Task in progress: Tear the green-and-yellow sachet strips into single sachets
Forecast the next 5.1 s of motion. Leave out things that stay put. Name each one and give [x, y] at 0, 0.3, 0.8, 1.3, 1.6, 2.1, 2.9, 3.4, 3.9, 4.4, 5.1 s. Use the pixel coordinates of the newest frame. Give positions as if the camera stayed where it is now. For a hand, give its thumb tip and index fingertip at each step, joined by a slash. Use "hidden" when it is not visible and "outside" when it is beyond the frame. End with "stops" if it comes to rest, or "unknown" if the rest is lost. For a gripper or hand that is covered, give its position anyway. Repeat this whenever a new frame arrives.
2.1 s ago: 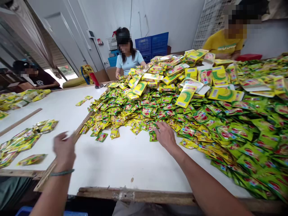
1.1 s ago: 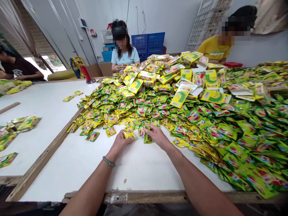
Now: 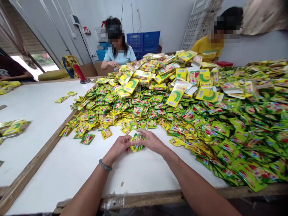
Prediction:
yellow watermelon-print carton: [123, 93] [123, 93] [120, 87] [117, 88] [108, 99] [134, 141] [142, 144] [136, 147] [135, 146] [134, 145] [130, 149]
bunch of green and yellow sachets: [137, 141] [140, 136] [146, 128] [141, 129] [142, 128] [145, 131] [147, 132] [143, 134] [145, 133] [140, 135] hidden
left hand: [136, 142]/[133, 145] [139, 136]/[134, 137] [131, 94]/[120, 90] [128, 100]/[123, 93] [115, 107]/[112, 100] [133, 139]/[135, 135] [140, 142]/[141, 134] [137, 145]/[139, 136] [137, 144]/[138, 134] [138, 144]/[139, 137] [132, 142]/[132, 139]
right hand: [135, 142]/[137, 140] [139, 139]/[139, 138] [145, 130]/[145, 130] [141, 131]/[141, 131] [143, 128]/[142, 127] [146, 127]/[147, 129] [147, 127]/[148, 130] [142, 132]/[145, 136] [142, 135]/[144, 136] [141, 136]/[142, 135] [134, 139]/[133, 128]

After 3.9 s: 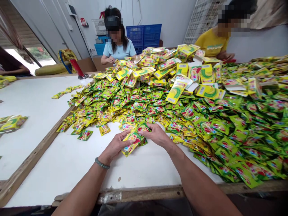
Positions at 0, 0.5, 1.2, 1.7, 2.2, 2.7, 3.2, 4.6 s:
yellow watermelon-print carton: [131, 143] [130, 143] [125, 147] [7, 138] [7, 138] [7, 138] [7, 138] hidden
yellow watermelon-print carton: [128, 126] [128, 126] [128, 126] [128, 126] [128, 126] [128, 126] [128, 126] [128, 136]
bunch of green and yellow sachets: hidden hidden hidden [141, 141] [142, 135] [138, 133] [142, 129] [143, 125]
left hand: [135, 141]/[136, 131] [136, 140]/[137, 133] [130, 138]/[130, 135] [114, 130]/[113, 117] [138, 132]/[134, 133] [139, 136]/[137, 136] [126, 124]/[121, 124] [129, 139]/[126, 130]
right hand: [140, 131]/[142, 132] [139, 132]/[140, 131] [132, 135]/[131, 124] [139, 140]/[139, 135] [138, 132]/[139, 134] [137, 132]/[138, 130] [142, 128]/[141, 127] [145, 123]/[146, 121]

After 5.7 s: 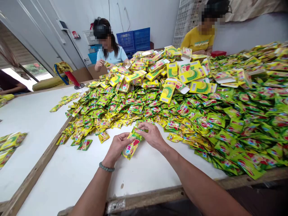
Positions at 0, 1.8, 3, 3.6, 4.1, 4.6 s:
yellow watermelon-print carton: [131, 146] [8, 154] [6, 172] stops
bunch of green and yellow sachets: hidden hidden [135, 134] [133, 137] [143, 128] [141, 126]
left hand: [135, 139]/[135, 136] [39, 145]/[12, 147] [135, 137]/[131, 134] [132, 137]/[131, 136] [134, 117]/[129, 111] [125, 88]/[124, 87]
right hand: [136, 131]/[136, 129] [156, 121]/[155, 117] [141, 129]/[141, 127] [135, 131]/[138, 133] [141, 126]/[142, 128] [142, 126]/[141, 122]

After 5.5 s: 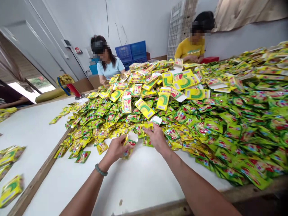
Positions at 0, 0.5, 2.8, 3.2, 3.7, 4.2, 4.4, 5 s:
yellow watermelon-print carton: [130, 145] [130, 158] [7, 183] stops
bunch of green and yellow sachets: [145, 130] [138, 143] hidden hidden hidden hidden hidden hidden
bunch of green and yellow sachets: hidden hidden [134, 134] [132, 141] [132, 138] [129, 145] [130, 147] [128, 145]
left hand: [133, 143]/[129, 143] [137, 155]/[138, 148] [76, 153]/[70, 155] [112, 146]/[107, 144] [124, 144]/[119, 140] [130, 145]/[126, 143] [131, 148]/[128, 146] [126, 143]/[121, 141]
right hand: [142, 128]/[143, 126] [138, 141]/[137, 141] [132, 143]/[128, 136] [135, 146]/[130, 142] [137, 138]/[135, 133] [133, 141]/[131, 136] [132, 144]/[132, 141] [130, 142]/[135, 139]

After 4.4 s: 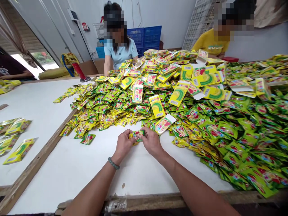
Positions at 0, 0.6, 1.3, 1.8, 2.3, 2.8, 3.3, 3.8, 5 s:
yellow watermelon-print carton: [164, 124] [164, 124] [164, 124] [160, 128] [142, 141] [138, 141] [137, 143] [135, 141] [94, 130]
yellow watermelon-print carton: [157, 106] [157, 106] [157, 106] [157, 106] [157, 106] [157, 106] [157, 106] [157, 106] [147, 116]
bunch of green and yellow sachets: [137, 136] [136, 134] [149, 126] [175, 115] [153, 129] [147, 129] hidden hidden hidden
left hand: [138, 138]/[134, 136] [134, 132]/[129, 130] [146, 126]/[140, 122] [163, 129]/[159, 124] [142, 139]/[140, 136] [144, 140]/[142, 133] [142, 137]/[140, 132] [138, 136]/[137, 131] [100, 130]/[98, 130]
right hand: [140, 134]/[139, 131] [139, 132]/[143, 129] [150, 124]/[150, 126] [176, 113]/[175, 111] [152, 128]/[152, 129] [146, 129]/[146, 127] [144, 132]/[142, 125] [143, 130]/[144, 123] [150, 117]/[155, 112]

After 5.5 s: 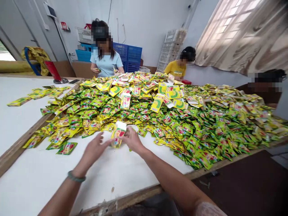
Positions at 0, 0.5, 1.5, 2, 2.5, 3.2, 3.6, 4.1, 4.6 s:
yellow watermelon-print carton: [118, 135] [116, 148] [106, 149] [106, 149] [106, 149] [106, 149] [107, 148] [124, 146] [126, 144]
bunch of green and yellow sachets: hidden [150, 145] [127, 144] [130, 140] [134, 140] [127, 140] [133, 134] [134, 132] [136, 134]
left hand: [113, 138]/[106, 134] [119, 144]/[117, 142] [125, 141]/[128, 141] [125, 137]/[126, 134] [131, 145]/[129, 141] [131, 141]/[125, 137] [112, 142]/[100, 142] [124, 142]/[119, 139] [124, 139]/[121, 135]
right hand: [120, 136]/[122, 129] [150, 148]/[147, 141] [130, 142]/[130, 143] [126, 137]/[126, 137] [134, 136]/[136, 137] [130, 135]/[128, 134] [131, 135]/[132, 133] [132, 133]/[133, 130] [133, 136]/[133, 131]

